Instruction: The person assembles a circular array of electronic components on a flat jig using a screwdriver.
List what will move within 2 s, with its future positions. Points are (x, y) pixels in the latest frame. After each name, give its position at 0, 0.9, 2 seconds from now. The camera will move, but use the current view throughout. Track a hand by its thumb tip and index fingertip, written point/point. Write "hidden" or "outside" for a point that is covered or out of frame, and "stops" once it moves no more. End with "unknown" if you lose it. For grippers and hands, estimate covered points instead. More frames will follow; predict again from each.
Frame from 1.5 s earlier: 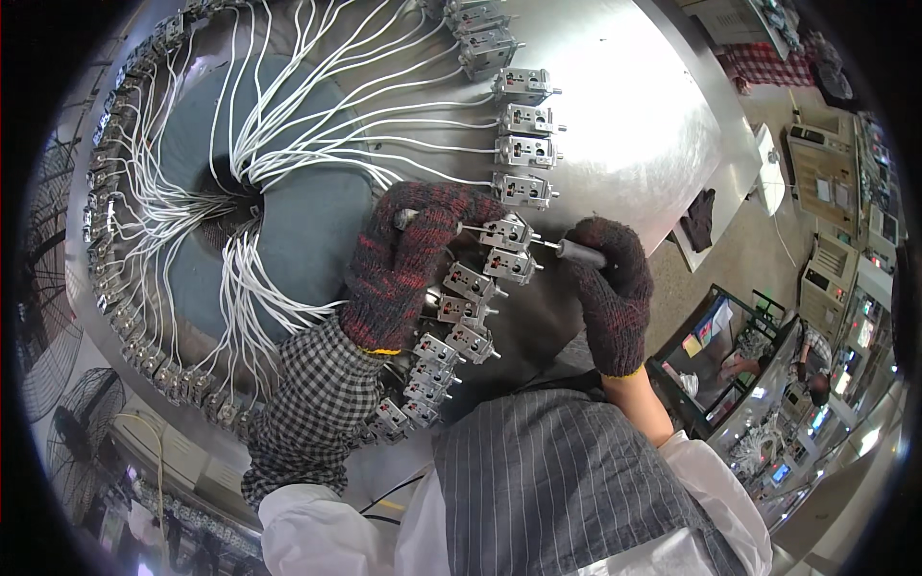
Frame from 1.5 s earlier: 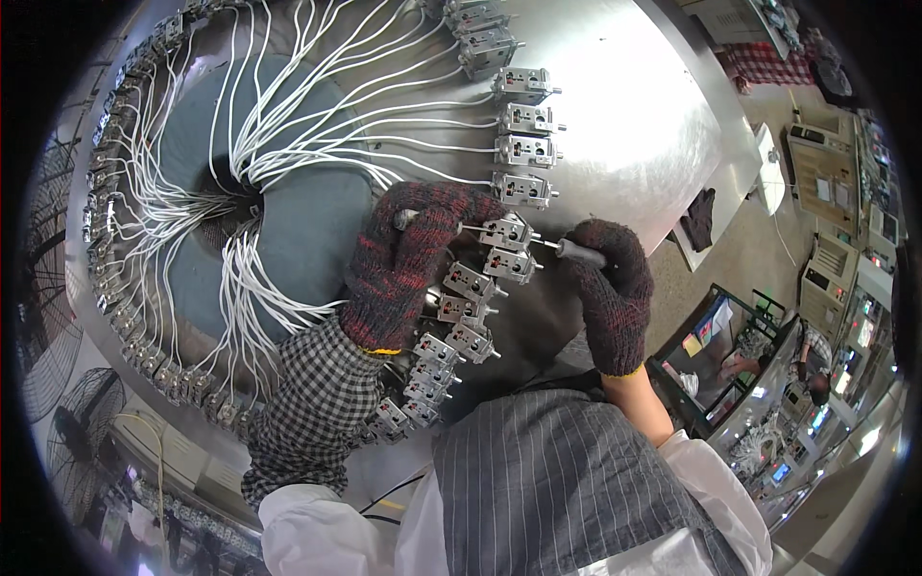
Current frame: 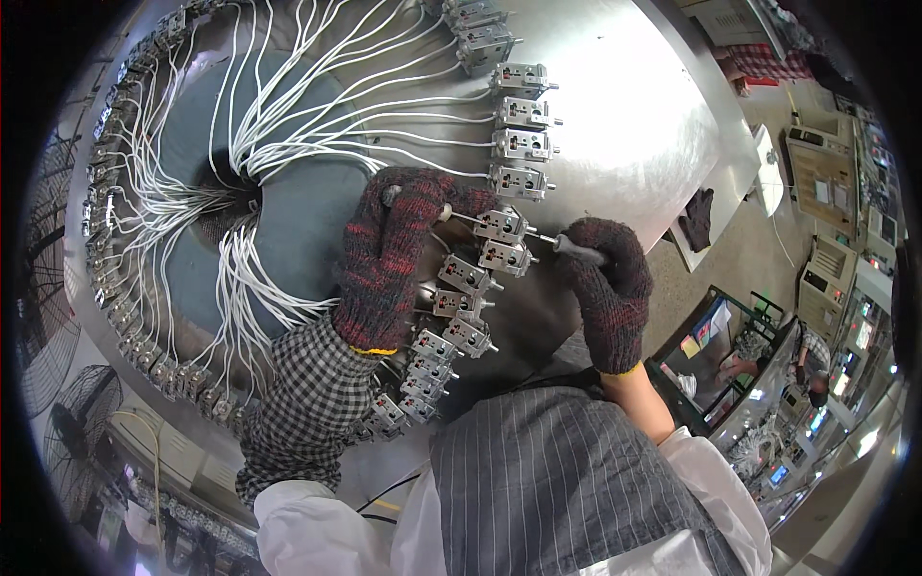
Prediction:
gray-handled screwdriver: (428, 207) (425, 218) (434, 243)
gray-handled nut driver: (573, 249) (565, 242) (573, 276)
left hand: (426, 197)/(436, 187) (425, 206)/(438, 199) (428, 232)/(451, 227)
right hand: (569, 261)/(578, 234) (564, 262)/(576, 236) (569, 295)/(579, 266)

